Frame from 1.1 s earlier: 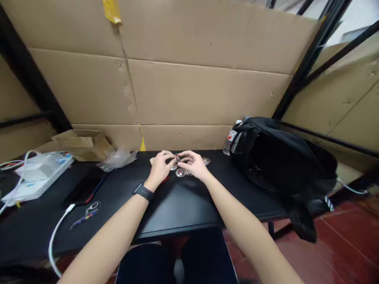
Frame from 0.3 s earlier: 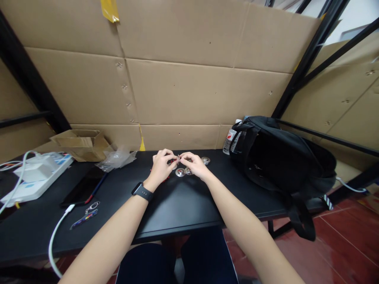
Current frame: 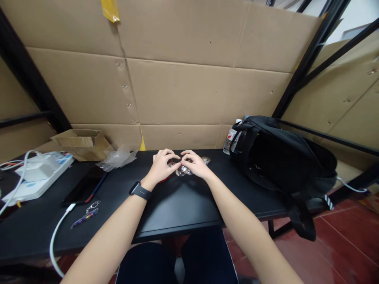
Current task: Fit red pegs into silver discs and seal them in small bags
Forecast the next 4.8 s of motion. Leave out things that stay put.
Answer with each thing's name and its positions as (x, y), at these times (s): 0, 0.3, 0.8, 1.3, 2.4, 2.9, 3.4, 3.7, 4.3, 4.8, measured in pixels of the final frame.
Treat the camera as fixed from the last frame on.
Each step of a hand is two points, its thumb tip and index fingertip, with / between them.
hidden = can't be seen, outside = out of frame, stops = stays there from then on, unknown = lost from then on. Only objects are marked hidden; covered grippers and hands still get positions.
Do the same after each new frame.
silver disc with red peg: (178, 162) (176, 164) (160, 160) (163, 164) stops
silver disc with red peg: hidden hidden hidden (204, 161) (179, 159) (178, 158) (180, 160) (181, 167) (181, 172) (180, 173)
left hand: (179, 163)/(180, 161) (180, 165)/(180, 164) (160, 159)/(159, 159) (156, 170)/(155, 170) (175, 159)/(176, 160) (176, 158)/(176, 159) (178, 161)/(179, 162) (179, 159)/(179, 157) (174, 163)/(176, 165) (180, 179)/(181, 173)
right hand: (181, 162)/(182, 165) (180, 162)/(180, 165) (203, 163)/(203, 157) (204, 162)/(205, 159) (177, 166)/(180, 159) (183, 155)/(179, 160) (181, 162)/(181, 163) (182, 164)/(182, 166) (186, 175)/(184, 174) (183, 175)/(183, 175)

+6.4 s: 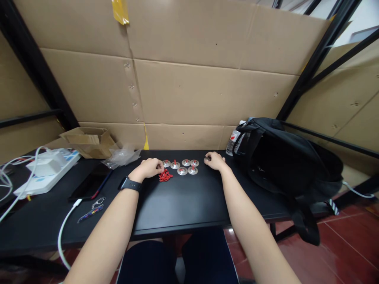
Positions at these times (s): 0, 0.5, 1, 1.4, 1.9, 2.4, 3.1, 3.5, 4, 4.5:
left hand: (162, 171)/(162, 172) (164, 164)/(169, 161) (166, 163)/(170, 161) (181, 161)/(180, 161) (182, 161)/(182, 161) (163, 168)/(161, 170) (169, 159)/(171, 159) (181, 158)/(183, 159) (176, 159)/(177, 158) (174, 166)/(175, 165)
right hand: (206, 162)/(206, 158) (188, 164)/(184, 163) (190, 161)/(183, 161) (180, 165)/(179, 158) (180, 164)/(179, 155) (205, 163)/(207, 158) (199, 159)/(199, 154) (183, 166)/(187, 159) (189, 159)/(191, 149) (207, 164)/(207, 159)

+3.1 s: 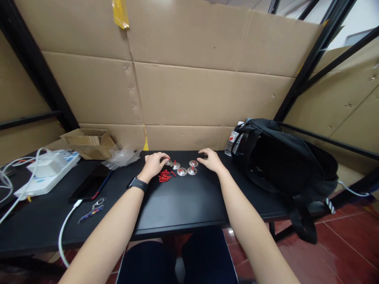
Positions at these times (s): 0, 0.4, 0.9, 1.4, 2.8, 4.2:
left hand: (168, 159)/(170, 160) (180, 159)/(182, 159) (176, 160)/(176, 159) (174, 167)/(174, 166) (169, 167)/(171, 165) (172, 165)/(172, 164)
right hand: (198, 160)/(198, 154) (182, 167)/(186, 160) (188, 159)/(190, 149) (206, 165)/(206, 160) (197, 159)/(198, 153) (187, 162)/(189, 156)

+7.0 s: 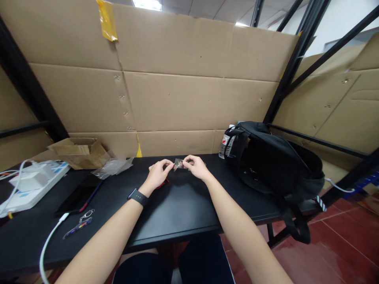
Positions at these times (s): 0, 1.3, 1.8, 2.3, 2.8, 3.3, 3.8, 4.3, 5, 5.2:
small clear plastic bag: (179, 164) (176, 167) (173, 166) (176, 170) (175, 173) (176, 165) (175, 170) (163, 167) (152, 161) (150, 159)
left hand: (173, 165)/(174, 168) (178, 178)/(182, 178) (177, 181)/(181, 181) (176, 181)/(179, 182) (166, 176)/(173, 171) (170, 169)/(170, 166) (170, 173)/(171, 173) (158, 166)/(159, 160) (157, 167)/(157, 165) (155, 163)/(154, 160)
right hand: (183, 163)/(184, 165) (187, 172)/(184, 163) (184, 177)/(182, 170) (179, 169)/(179, 164) (184, 175)/(180, 170) (183, 169)/(183, 164) (180, 175)/(177, 171) (179, 168)/(178, 161) (188, 163)/(186, 161) (194, 165)/(194, 160)

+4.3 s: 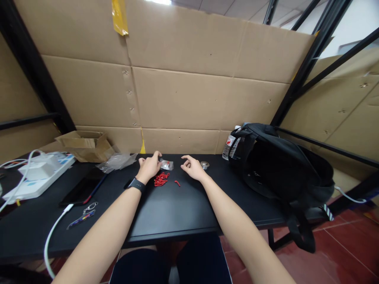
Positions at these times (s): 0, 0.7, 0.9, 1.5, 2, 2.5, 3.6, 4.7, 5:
small clear plastic bag: (166, 165) (155, 158) (154, 156) stops
silver disc: hidden hidden hidden (204, 165) (186, 159) (178, 162) (178, 162) (180, 171) (186, 176)
small red peg: (177, 183) (177, 183) (177, 183) (176, 173) (176, 164) (175, 161) (177, 161) (185, 171) (187, 173)
left hand: (161, 163)/(162, 158) (160, 165)/(159, 162) (158, 160)/(157, 157) (180, 177)/(179, 179) (176, 164)/(177, 162) (174, 162)/(175, 162) (176, 163)/(176, 164) (171, 162)/(171, 165) (169, 175)/(167, 176)
right hand: (182, 167)/(181, 160) (191, 162)/(189, 160) (197, 164)/(197, 159) (203, 166)/(202, 163) (184, 166)/(185, 154) (176, 170)/(178, 160) (179, 166)/(179, 161) (183, 170)/(183, 171) (190, 172)/(189, 173)

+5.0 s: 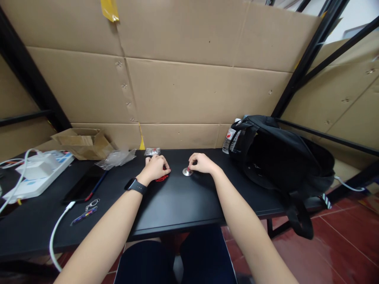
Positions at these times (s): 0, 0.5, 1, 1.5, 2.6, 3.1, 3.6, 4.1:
silver disc: hidden (204, 159) (204, 159) (179, 154) (179, 158) (178, 166) (179, 172) (179, 172)
left hand: (170, 170)/(168, 171) (174, 162)/(175, 163) (176, 162)/(177, 162) (175, 157)/(176, 157) (176, 159)/(176, 160) (179, 167)/(180, 166) (122, 151)/(117, 148) (119, 153)/(117, 154)
right hand: (191, 166)/(190, 167) (204, 160)/(203, 158) (205, 161)/(205, 153) (179, 162)/(181, 151) (179, 158)/(180, 161) (181, 162)/(181, 165) (183, 165)/(183, 164) (184, 166)/(183, 163)

